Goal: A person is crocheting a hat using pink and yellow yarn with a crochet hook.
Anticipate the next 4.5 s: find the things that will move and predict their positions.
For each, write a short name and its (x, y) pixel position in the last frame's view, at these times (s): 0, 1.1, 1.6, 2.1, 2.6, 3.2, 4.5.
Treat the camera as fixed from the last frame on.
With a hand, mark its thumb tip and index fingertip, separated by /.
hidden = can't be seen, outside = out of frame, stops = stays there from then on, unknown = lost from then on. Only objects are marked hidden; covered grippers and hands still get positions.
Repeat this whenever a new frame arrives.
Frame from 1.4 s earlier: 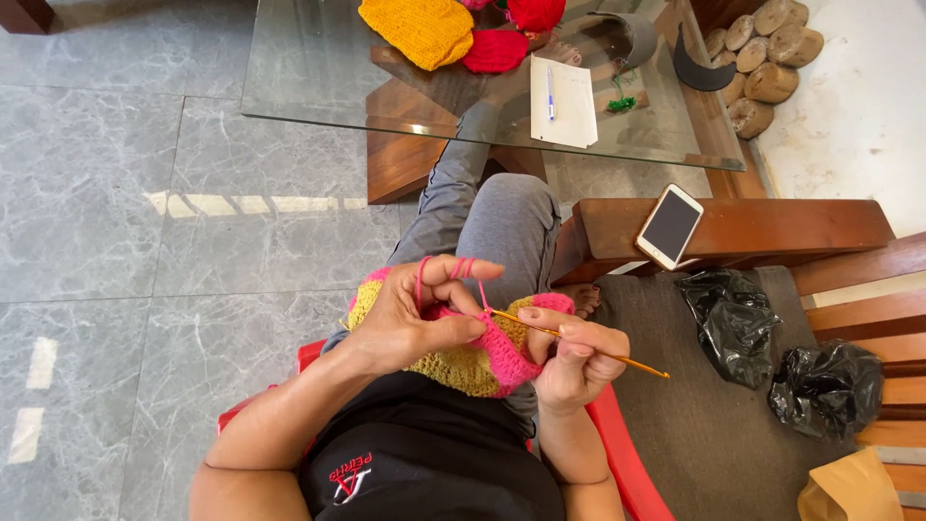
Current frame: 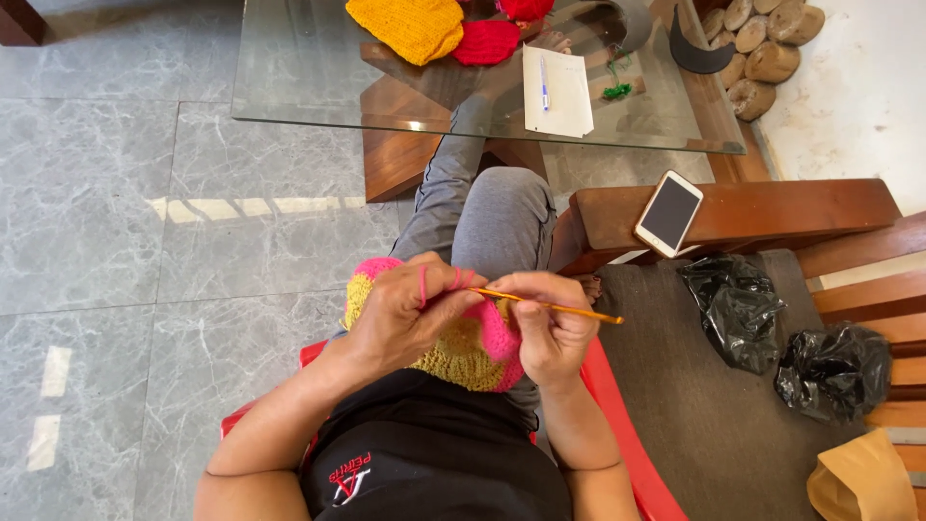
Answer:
orange metal crochet hook: (547, 304) (531, 185) (579, 245) (621, 295) (626, 209) (535, 223) (539, 253)
pink and yellow crocheted hat: (449, 340) (480, 290) (494, 314) (516, 328) (491, 300) (452, 318) (446, 327)
left hand: (479, 295)/(486, 284) (485, 196)/(487, 193) (517, 244)/(527, 195) (410, 236)/(421, 273) (428, 199)/(410, 184) (462, 287)/(389, 153) (456, 306)/(430, 193)
right hand: (522, 299)/(502, 285) (528, 246)/(540, 210) (568, 240)/(557, 228) (618, 293)/(589, 287) (624, 211)/(587, 210) (546, 217)/(520, 224) (559, 249)/(531, 251)

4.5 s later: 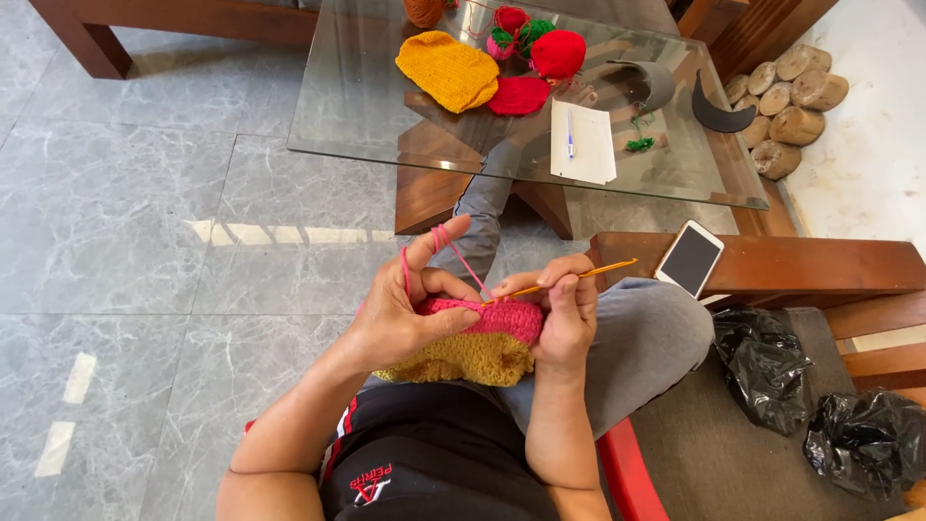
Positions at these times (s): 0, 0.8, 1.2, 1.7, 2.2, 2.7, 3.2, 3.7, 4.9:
orange metal crochet hook: (558, 282) (563, 293) (500, 316) (559, 325) (555, 284) (542, 300) (544, 306) (526, 300) (512, 319)
left hand: (477, 324)/(461, 219) (470, 318)/(472, 226) (463, 281)/(445, 208) (466, 302)/(465, 249) (462, 281)/(462, 277) (493, 298)/(455, 203) (482, 309)/(474, 227) (487, 316)/(483, 264) (489, 318)/(429, 202)
right hand: (577, 278)/(551, 280) (565, 293)/(542, 296) (475, 304)/(476, 292) (555, 330)/(533, 310) (566, 278)/(543, 282) (534, 295)/(520, 284) (539, 307)/(521, 294) (518, 295)/(508, 291) (491, 317)/(497, 307)

